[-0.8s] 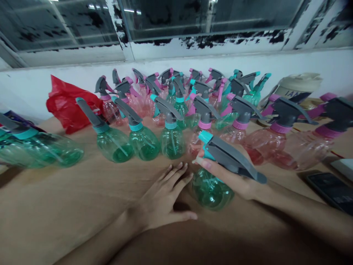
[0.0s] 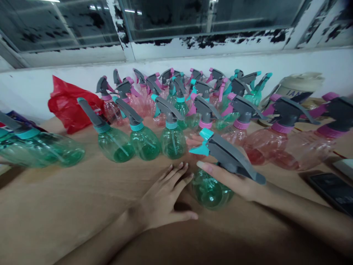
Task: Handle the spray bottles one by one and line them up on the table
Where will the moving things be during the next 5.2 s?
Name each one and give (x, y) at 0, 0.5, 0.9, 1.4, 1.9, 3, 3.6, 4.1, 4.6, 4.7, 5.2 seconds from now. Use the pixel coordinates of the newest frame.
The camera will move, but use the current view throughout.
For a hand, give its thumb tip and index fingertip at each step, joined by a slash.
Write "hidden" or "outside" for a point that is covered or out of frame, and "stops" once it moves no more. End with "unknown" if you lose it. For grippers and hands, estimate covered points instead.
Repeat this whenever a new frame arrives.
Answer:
green spray bottle with grey and teal trigger: (213, 177) (213, 177) (215, 178) (215, 177) (215, 177) (218, 178) (179, 197) (92, 229) (38, 223) (56, 204) (72, 168)
left hand: (197, 221)/(194, 175) (197, 221)/(194, 175) (197, 221)/(194, 175) (196, 220)/(194, 175) (196, 219)/(195, 175) (195, 221)/(195, 171) (183, 230)/(176, 173) (127, 244)/(111, 200) (78, 225)/(64, 193) (71, 216)/(56, 188) (83, 175)/(70, 160)
right hand: (198, 165)/(196, 157) (199, 165)/(191, 151) (200, 162)/(198, 162) (199, 166)/(192, 155) (200, 166)/(192, 154) (200, 169)/(194, 148) (161, 185)/(156, 159) (41, 235)/(55, 193) outside/(0, 172) outside (74, 124)/(84, 105)

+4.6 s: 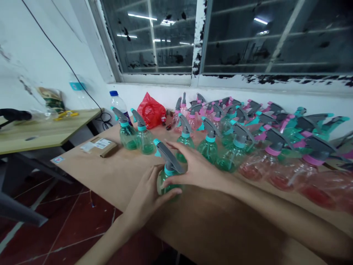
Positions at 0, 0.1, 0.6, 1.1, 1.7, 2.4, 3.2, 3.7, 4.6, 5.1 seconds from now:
green spray bottle with grey and teal trigger: (169, 177) (165, 171) (162, 152) (162, 143) (162, 139) (163, 137) stops
green spray bottle with grey and teal trigger: (185, 141) (185, 141) (185, 141) (183, 142) (183, 151) (214, 181) (264, 195) (274, 195) (278, 198) (277, 198)
left hand: (179, 189)/(170, 166) (173, 181)/(164, 161) (168, 158)/(160, 146) (166, 148)/(159, 139) (166, 143)/(159, 134) (225, 206)/(212, 173) (285, 233)/(262, 186) (258, 229)/(252, 185) (249, 224)/(254, 182) (248, 222)/(253, 183)
right hand: (164, 185)/(164, 143) (169, 174)/(170, 136) (181, 124)/(187, 114) (184, 121)/(185, 117) (183, 130)/(184, 126) (225, 160)/(220, 150) (280, 180)/(268, 167) (277, 176)/(267, 168) (283, 178)/(272, 171) (283, 178)/(280, 181)

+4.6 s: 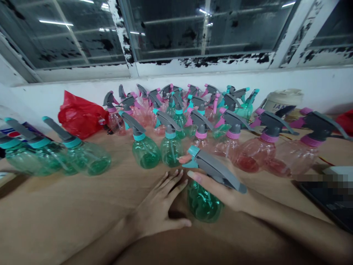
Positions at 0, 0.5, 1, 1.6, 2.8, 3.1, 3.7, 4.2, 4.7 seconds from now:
right hand: (192, 176)/(183, 171) (193, 176)/(190, 180) (192, 175)/(190, 173) (192, 178)/(184, 165) (193, 177)/(189, 174) (191, 176)/(187, 168) (191, 177)/(183, 162) (192, 177)/(184, 163) (190, 173)/(193, 177)

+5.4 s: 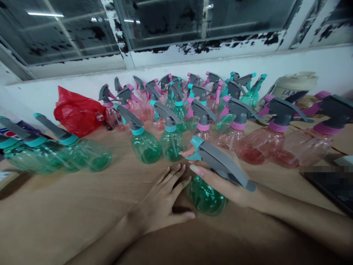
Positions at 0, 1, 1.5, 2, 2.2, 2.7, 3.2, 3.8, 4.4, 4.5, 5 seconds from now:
green spray bottle with grey and teal trigger: (209, 185) (211, 186) (210, 188) (144, 213) (121, 209) (109, 178) (115, 154) (115, 150) (113, 147) stops
green spray bottle with grey and teal trigger: (143, 141) (143, 141) (143, 141) (143, 141) (143, 141) (143, 141) (143, 141) (122, 150) (121, 200) (145, 206) (210, 209)
right hand: (193, 172)/(186, 160) (192, 175)/(188, 162) (191, 176)/(187, 163) (95, 221)/(103, 194) (21, 239)/(58, 204) (75, 181)/(91, 151) (118, 122)/(135, 110) (121, 123)/(141, 124) (118, 157)/(146, 153) (124, 177)/(157, 173) (210, 234)/(195, 164)

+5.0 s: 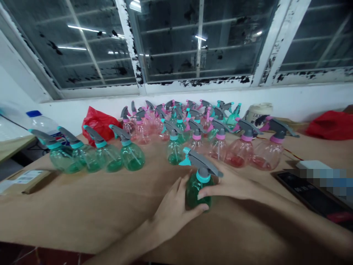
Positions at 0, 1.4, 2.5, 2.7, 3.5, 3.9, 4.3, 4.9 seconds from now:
green spray bottle with grey and teal trigger: (200, 185) hidden (211, 177) stops
left hand: (206, 206)/(196, 172) (192, 196)/(193, 172) stops

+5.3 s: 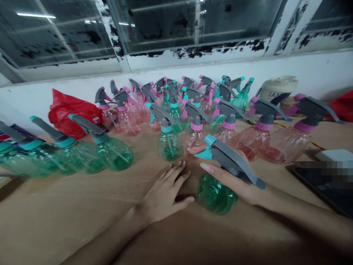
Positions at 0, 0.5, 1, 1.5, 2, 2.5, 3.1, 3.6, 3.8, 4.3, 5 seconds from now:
green spray bottle with grey and teal trigger: (217, 183) (218, 182) (218, 182) (218, 182) (219, 173) (220, 174) (220, 174) (222, 175) (222, 173) (208, 182) (140, 190)
left hand: (193, 200)/(191, 172) (193, 200)/(190, 173) (192, 199)/(190, 173) (193, 200)/(190, 173) (193, 199)/(190, 173) (193, 199)/(190, 173) (193, 199)/(190, 173) (193, 198)/(191, 173) (191, 196)/(192, 174) (192, 200)/(187, 167) (148, 199)/(138, 176)
right hand: (203, 169)/(194, 153) (204, 166)/(203, 167) (203, 168)/(194, 153) (203, 168)/(193, 152) (206, 154)/(205, 154) (204, 157)/(196, 146) (205, 158)/(198, 147) (206, 159)/(206, 158) (205, 159)/(201, 150) (186, 169)/(180, 151) (103, 191)/(107, 140)

